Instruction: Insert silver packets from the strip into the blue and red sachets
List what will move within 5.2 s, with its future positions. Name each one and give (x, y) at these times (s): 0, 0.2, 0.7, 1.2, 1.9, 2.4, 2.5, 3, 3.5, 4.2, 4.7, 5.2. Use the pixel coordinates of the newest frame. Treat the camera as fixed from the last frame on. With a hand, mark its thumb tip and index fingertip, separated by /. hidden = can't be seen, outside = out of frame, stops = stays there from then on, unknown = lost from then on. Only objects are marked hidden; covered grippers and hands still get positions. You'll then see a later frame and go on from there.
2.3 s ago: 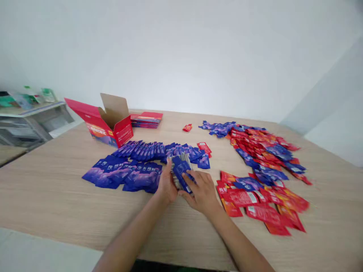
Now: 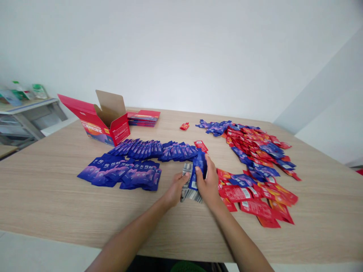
gray striped cloth: (189, 185) (193, 190) (189, 187) (197, 187) (190, 190) (182, 179) (182, 179) (180, 168) (185, 166) (186, 179) (184, 180) (181, 178)
blue sachet: (198, 169) (202, 169) (197, 168) (215, 162) (194, 171) (190, 168) (189, 168) (187, 174) (195, 173) (209, 161) (191, 169) (183, 175)
left hand: (190, 172)/(195, 176) (193, 175)/(198, 180) (189, 170)/(193, 172) (196, 175)/(199, 181) (188, 168)/(194, 170) (184, 167)/(188, 167) (186, 168)/(187, 166) (185, 170)/(183, 161) (192, 177)/(191, 164) (180, 166)/(183, 171) (177, 164)/(182, 165) (173, 163)/(183, 163)
right hand: (197, 168)/(206, 154) (204, 165)/(202, 158) (193, 171)/(193, 162) (207, 162)/(215, 154) (193, 167)/(195, 158) (183, 175)/(190, 164) (183, 175)/(191, 163) (186, 175)/(185, 168) (194, 167)/(189, 168) (217, 156)/(208, 155) (194, 174)/(188, 166) (190, 179)/(182, 170)

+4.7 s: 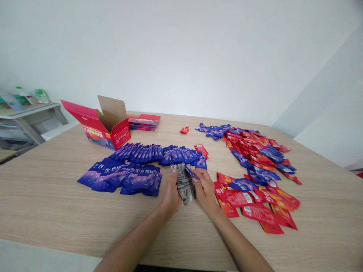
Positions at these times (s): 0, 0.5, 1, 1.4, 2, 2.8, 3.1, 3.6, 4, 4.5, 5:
gray striped cloth: (185, 185) (182, 182) (184, 178) (189, 186) (195, 191) (191, 186) (191, 186) (191, 186) (192, 187) (192, 188) (186, 182)
blue sachet: (192, 173) (184, 179) (212, 164) (201, 174) (225, 171) (218, 170) (217, 169) (213, 169) (214, 169) (216, 170) (201, 168)
left hand: (178, 168)/(183, 170) (174, 167)/(184, 167) (171, 164)/(180, 163) (185, 170)/(194, 171) (184, 173)/(193, 173) (181, 170)/(188, 168) (181, 170)/(188, 168) (181, 170)/(189, 169) (182, 172)/(189, 170) (181, 171)/(189, 170) (176, 167)/(186, 166)
right hand: (195, 178)/(189, 171) (191, 184)/(183, 175) (222, 164)/(213, 172) (200, 168)/(200, 170) (232, 161)/(215, 162) (230, 162)/(210, 158) (228, 161)/(210, 157) (222, 161)/(207, 158) (221, 162)/(209, 158) (226, 161)/(209, 159) (198, 180)/(191, 166)

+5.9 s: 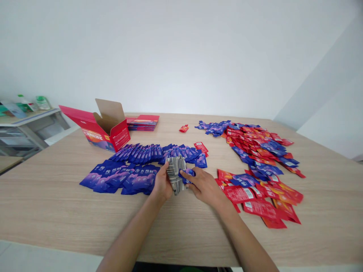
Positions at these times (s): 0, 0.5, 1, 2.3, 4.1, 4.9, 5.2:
gray striped cloth: (176, 175) (183, 177) (189, 185) (198, 190) (198, 193) (195, 189) (202, 202)
blue sachet: (188, 176) (210, 169) (208, 173) (203, 176) (201, 172) (205, 171) (201, 168)
left hand: (168, 162)/(177, 162) (172, 163)/(182, 161) (189, 173)/(189, 172) (201, 197)/(201, 175) (199, 198)/(204, 180) (201, 196)/(203, 190) (205, 206)/(207, 194)
right hand: (188, 184)/(180, 171) (225, 159)/(206, 156) (219, 166)/(206, 160) (210, 167)/(199, 168) (206, 163)/(197, 168) (212, 163)/(202, 170) unknown

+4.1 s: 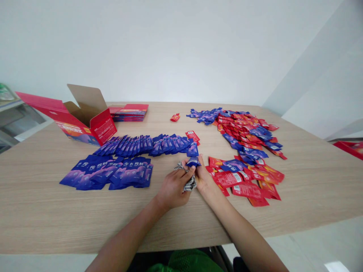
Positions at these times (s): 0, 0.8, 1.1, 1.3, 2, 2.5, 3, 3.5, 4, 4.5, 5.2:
gray striped cloth: (189, 183) (186, 179) (193, 191) (193, 193) (187, 186) (187, 186) (187, 186) (187, 186) (187, 186) (184, 186) (177, 183)
blue sachet: (193, 162) (196, 160) (192, 158) (189, 156) (186, 154) (152, 164) (146, 174) (152, 174) stops
blue sachet: (233, 165) (233, 165) (233, 165) (233, 165) (233, 165) (233, 165) (233, 165) (231, 158) (228, 150) (199, 172) (183, 176)
left hand: (191, 187)/(195, 169) (192, 185)/(195, 179) (196, 195)/(198, 183) (195, 186)/(193, 179) (170, 159)/(173, 157) (155, 156)/(149, 165) (144, 165)/(138, 161) (183, 172)/(173, 162) (180, 175)/(167, 161) unknown

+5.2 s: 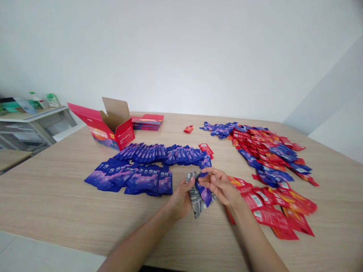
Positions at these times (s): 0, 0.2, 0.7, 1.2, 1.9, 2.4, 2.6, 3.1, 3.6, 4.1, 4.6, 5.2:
gray striped cloth: (195, 196) (194, 197) (190, 194) (184, 177) (187, 193) (181, 186) (181, 185) (194, 198) (198, 194) (189, 200) (190, 194) (186, 195)
blue sachet: (204, 189) (199, 184) (196, 179) (193, 178) (190, 175) (187, 181) (188, 178) (199, 173) (213, 171) (180, 180) (190, 179) (179, 189)
left hand: (196, 177)/(198, 176) (190, 175)/(194, 176) (190, 173)/(195, 174) (194, 176)/(197, 184) (187, 172)/(196, 172) (176, 168)/(191, 166) (179, 168)/(194, 167) (194, 175)/(209, 183) (195, 179)/(204, 182) (188, 174)/(202, 174) (181, 170)/(199, 170) (182, 172)/(200, 174)
right hand: (211, 177)/(204, 172) (194, 180)/(193, 167) (192, 178)/(199, 162) (193, 179)/(201, 163) (196, 179)/(192, 168) (195, 186)/(187, 176) (195, 183)/(189, 172) (203, 171)/(217, 157) (214, 167)/(225, 164) (193, 186)/(190, 169) (199, 179)/(194, 166) (192, 192)/(184, 178)

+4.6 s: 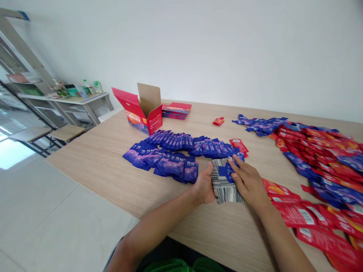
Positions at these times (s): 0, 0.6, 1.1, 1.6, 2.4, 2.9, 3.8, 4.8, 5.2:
gray striped cloth: (224, 186) (221, 187) (220, 183) (234, 181) (230, 177) (236, 191) (233, 196) (244, 211) (244, 211)
blue sachet: (229, 171) (220, 180) (228, 171) (262, 167) (266, 175) (244, 178) (232, 174) (252, 176) (233, 169)
left hand: (211, 161)/(232, 165) (212, 163)/(233, 168) (211, 159)/(231, 162) (213, 160)/(231, 163) (211, 159)/(225, 161) (222, 168)/(242, 174) (219, 168)/(239, 176) (241, 192)/(233, 172) (243, 188)/(226, 162)
right hand: (231, 173)/(226, 159) (223, 185)/(216, 169) (230, 175)/(224, 162) (270, 160)/(269, 153) (276, 161)/(257, 154) (249, 165)/(245, 161) (233, 172)/(231, 162) (257, 162)/(255, 166) (236, 164)/(236, 168)

